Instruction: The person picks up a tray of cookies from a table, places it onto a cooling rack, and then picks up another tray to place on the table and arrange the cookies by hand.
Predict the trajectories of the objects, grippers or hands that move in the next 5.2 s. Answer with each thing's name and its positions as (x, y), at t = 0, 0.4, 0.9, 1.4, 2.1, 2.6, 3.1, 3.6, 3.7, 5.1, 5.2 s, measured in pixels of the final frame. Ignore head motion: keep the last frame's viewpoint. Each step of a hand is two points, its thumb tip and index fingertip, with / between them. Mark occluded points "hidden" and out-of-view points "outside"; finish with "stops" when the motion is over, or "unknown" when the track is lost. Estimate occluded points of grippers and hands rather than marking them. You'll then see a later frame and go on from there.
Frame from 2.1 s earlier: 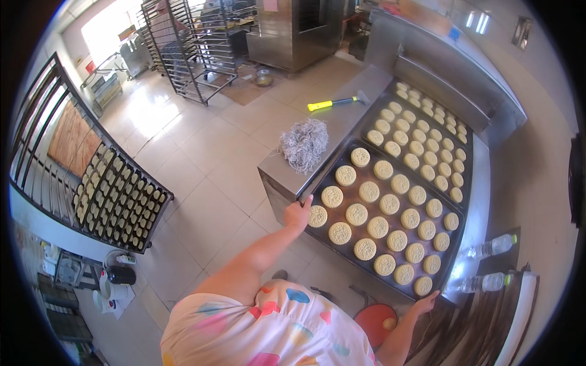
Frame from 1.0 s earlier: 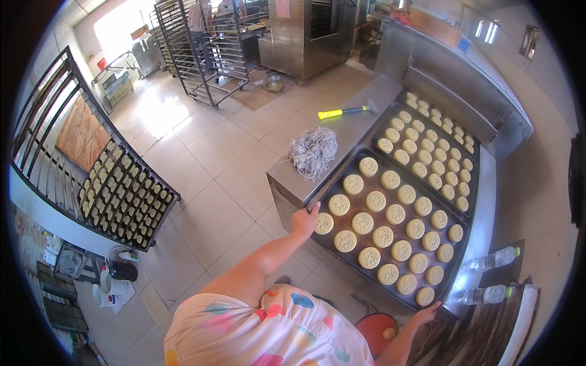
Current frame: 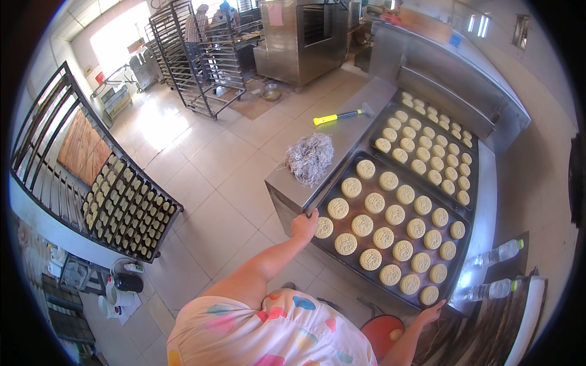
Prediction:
black baking tray of cookies: (388, 228) (390, 228) (396, 228) (401, 217) (407, 209) (405, 208) (409, 196) stops
right hand: (445, 298)/(440, 303) (445, 300)/(437, 304) (442, 302)/(430, 301) (453, 285)/(444, 283) (459, 275)/(449, 272) (457, 276)/(446, 273) (423, 292)/(418, 290) (425, 278)/(420, 279) stops

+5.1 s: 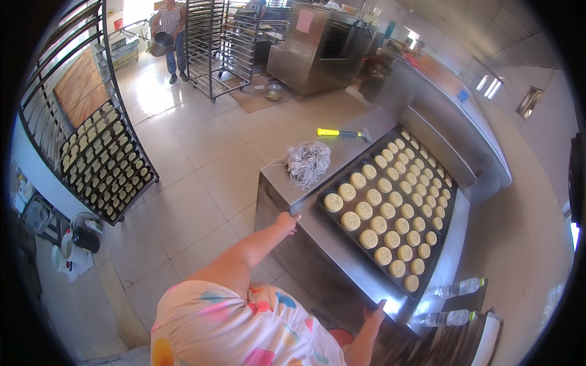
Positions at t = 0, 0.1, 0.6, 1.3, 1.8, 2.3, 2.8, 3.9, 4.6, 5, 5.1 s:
left hand: (301, 215)/(295, 222) (301, 214)/(295, 222) (301, 215)/(295, 221) (296, 214)/(290, 218) (294, 214)/(287, 217) (296, 215)/(289, 218) (295, 215)/(288, 218) stops
right hand: (386, 300)/(378, 302) (386, 300)/(378, 302) (386, 300)/(378, 302) (383, 300)/(374, 304) (381, 299)/(372, 304) (382, 300)/(373, 304) (382, 300)/(373, 305) (379, 300)/(371, 303) (373, 302)/(368, 304) (373, 301)/(365, 302) (373, 299)/(363, 300)

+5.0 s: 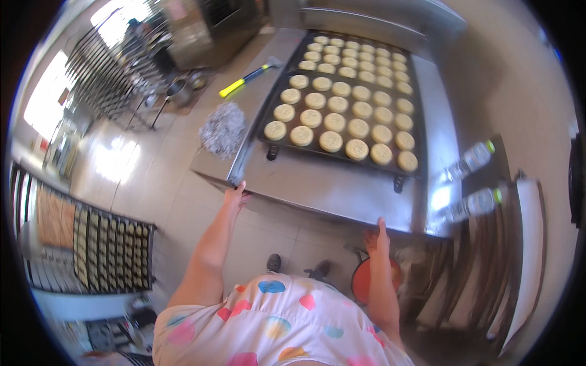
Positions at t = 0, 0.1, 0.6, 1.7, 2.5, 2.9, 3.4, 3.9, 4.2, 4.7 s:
black baking tray of cookies: hidden hidden hidden hidden hidden hidden hidden hidden (30, 226) (65, 271)
left hand: (244, 181)/(242, 187) (248, 181)/(245, 185) (265, 195)/(266, 198) (81, 305)/(83, 299) unknown
right hand: (380, 220)/(375, 222) (379, 218)/(372, 221) (307, 228)/(302, 232) (106, 211)/(108, 215) (24, 196)/(30, 195) unknown

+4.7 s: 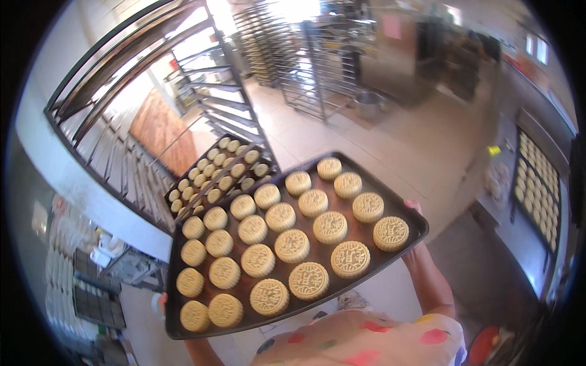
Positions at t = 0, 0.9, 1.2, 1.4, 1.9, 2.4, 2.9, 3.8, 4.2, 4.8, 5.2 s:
black baking tray of cookies: (279, 240) (300, 289) (302, 290) (309, 289) (332, 285) (359, 265) (368, 266) (369, 268) (368, 266) stops
left hand: (165, 294)/(179, 278) (246, 230)/(263, 233) (264, 223)/(278, 227) (272, 224)/(285, 228) (279, 238)/(289, 243) (303, 222)/(312, 229) (307, 223)/(315, 228) (305, 222)/(309, 227) stops
right hand: (408, 201)/(386, 198) outside/(354, 362) outside/(337, 362) outside/(340, 363) outside/(345, 357) (374, 352)/(377, 344) (381, 300)/(394, 301) (390, 250)/(403, 240) (382, 235)/(391, 230) (384, 226)/(389, 222) (384, 223)/(386, 222)

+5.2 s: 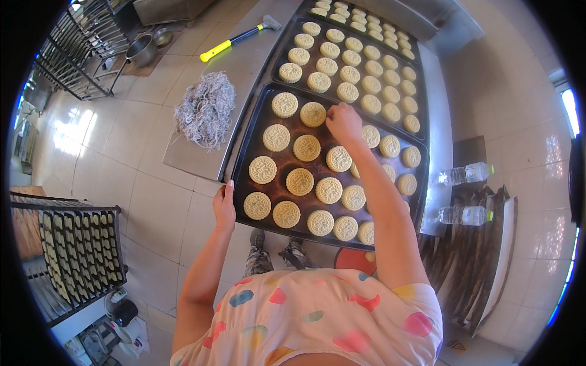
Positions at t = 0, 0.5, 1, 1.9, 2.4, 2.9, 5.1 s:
left hand: (229, 182)/(236, 190) (230, 182)/(236, 191) (230, 183)/(236, 190) (230, 181)/(236, 188) (227, 178)/(230, 181) stops
right hand: (330, 119)/(332, 117) (331, 115)/(332, 116) (331, 116)/(333, 116) (354, 120)/(356, 119) (366, 281)/(368, 278) (343, 314)/(345, 311) (404, 232)/(412, 227)

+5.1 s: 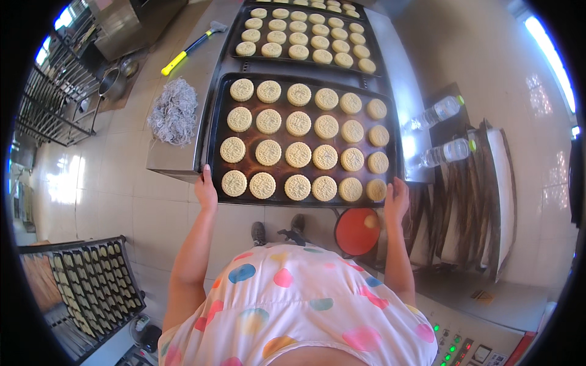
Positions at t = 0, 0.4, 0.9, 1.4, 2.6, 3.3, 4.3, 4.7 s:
black baking tray of cookies: (307, 139) (307, 140) (305, 138) (306, 111) (305, 99) stops
left hand: (206, 166)/(210, 173) (205, 165)/(207, 173) (213, 181)/(223, 181) (217, 150)/(225, 153) (160, 151)/(158, 173) (162, 151)/(160, 176) stops
right hand: (388, 182)/(395, 176) (392, 196)/(392, 195) (394, 194)/(387, 195) (391, 166)/(383, 165) (355, 158)/(360, 149) (345, 152)/(347, 130) (234, 141)/(239, 118) (230, 138)/(237, 120)

